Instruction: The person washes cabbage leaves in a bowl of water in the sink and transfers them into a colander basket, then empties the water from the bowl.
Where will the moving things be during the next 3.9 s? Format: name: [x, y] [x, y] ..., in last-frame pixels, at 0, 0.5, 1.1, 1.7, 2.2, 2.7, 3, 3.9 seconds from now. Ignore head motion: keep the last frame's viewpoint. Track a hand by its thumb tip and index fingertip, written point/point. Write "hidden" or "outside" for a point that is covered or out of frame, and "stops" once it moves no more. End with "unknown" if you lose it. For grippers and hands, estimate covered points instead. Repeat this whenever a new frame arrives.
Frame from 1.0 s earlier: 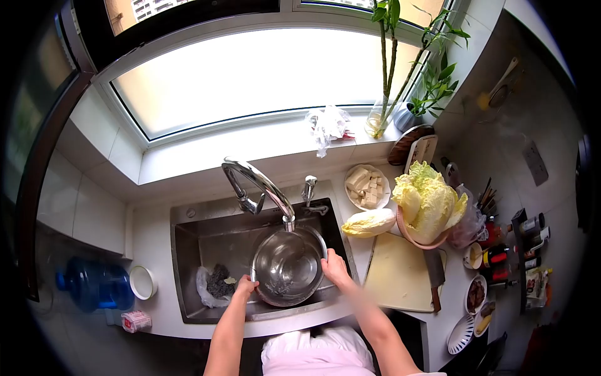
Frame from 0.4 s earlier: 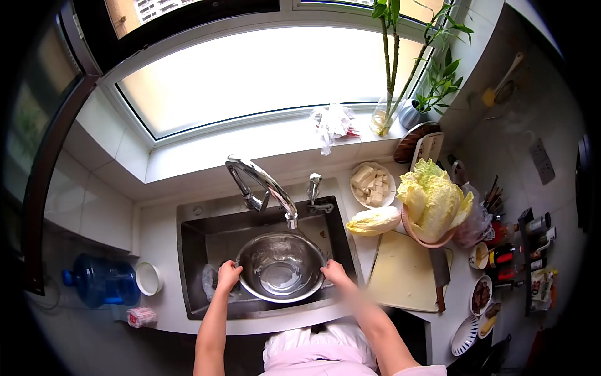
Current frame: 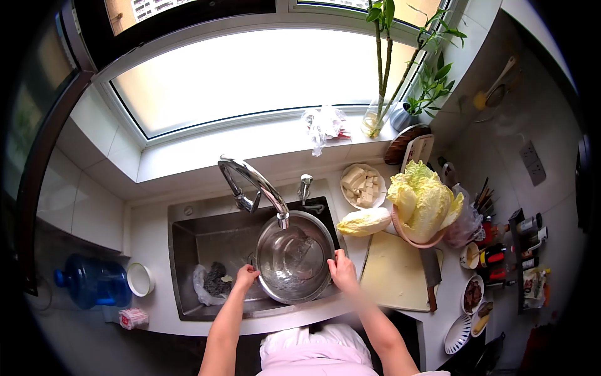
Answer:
stainless steel bowl: [294, 258] [269, 258] [273, 277] [269, 264] [278, 258] [282, 258] [270, 253] [270, 253]
pink colander basket: [419, 231] [419, 231] [419, 231] [419, 231] [419, 231] [418, 231] [422, 232] [299, 260]
pile of napa cabbage leaves: [424, 201] [424, 201] [424, 201] [424, 201] [424, 201] [421, 201] [424, 200] [279, 264]
chrome gooseneck faucet: [254, 178] [254, 178] [254, 178] [254, 178] [254, 178] [254, 178] [242, 182] [205, 185]
left hand: [260, 273]/[255, 271] [236, 265]/[230, 248] [270, 242]/[272, 244] [263, 246]/[246, 232] [246, 266]/[241, 259] [253, 246]/[253, 242] [286, 211]/[282, 208] [259, 273]/[265, 271]
right hand: [330, 260]/[337, 255] [311, 267]/[316, 265] [296, 293]/[303, 294] [298, 282]/[303, 287] [401, 250]/[397, 251] [420, 242]/[423, 234] [426, 245]/[428, 239] [314, 253]/[313, 231]

